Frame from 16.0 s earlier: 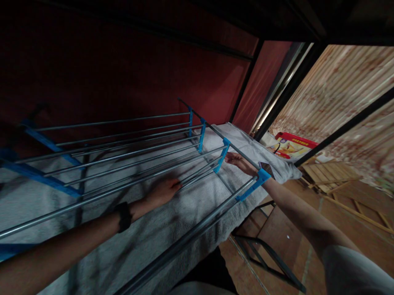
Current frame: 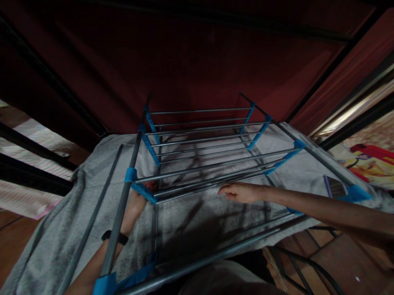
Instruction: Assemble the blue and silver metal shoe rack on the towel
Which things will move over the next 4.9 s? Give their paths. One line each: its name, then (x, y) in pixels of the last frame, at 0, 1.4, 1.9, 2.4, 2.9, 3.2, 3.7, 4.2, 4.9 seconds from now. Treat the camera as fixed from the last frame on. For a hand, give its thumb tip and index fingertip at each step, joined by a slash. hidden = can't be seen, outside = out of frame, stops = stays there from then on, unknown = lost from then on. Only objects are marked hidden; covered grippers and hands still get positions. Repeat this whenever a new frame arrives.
left hand: (157, 186)/(156, 184) (156, 190)/(152, 184) (154, 190)/(152, 188) (154, 189)/(154, 189) (158, 187)/(156, 191) (159, 187)/(158, 191) (158, 187)/(159, 193) unknown
right hand: (227, 197)/(217, 197) (175, 188)/(176, 187) (175, 189)/(176, 188) (174, 188)/(177, 187) (180, 190)/(179, 184) (180, 187)/(181, 187) (178, 188)/(180, 186) (182, 188)/(181, 184) (183, 190)/(178, 186)

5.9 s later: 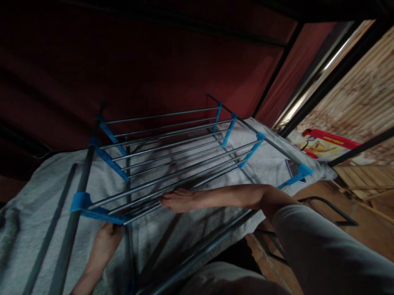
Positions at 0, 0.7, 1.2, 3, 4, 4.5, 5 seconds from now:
right hand: (165, 207)/(163, 207) (160, 206)/(160, 205) (161, 206)/(160, 206) (160, 206)/(158, 203) (167, 202)/(168, 200) (210, 187)/(204, 188) (216, 187)/(208, 180)

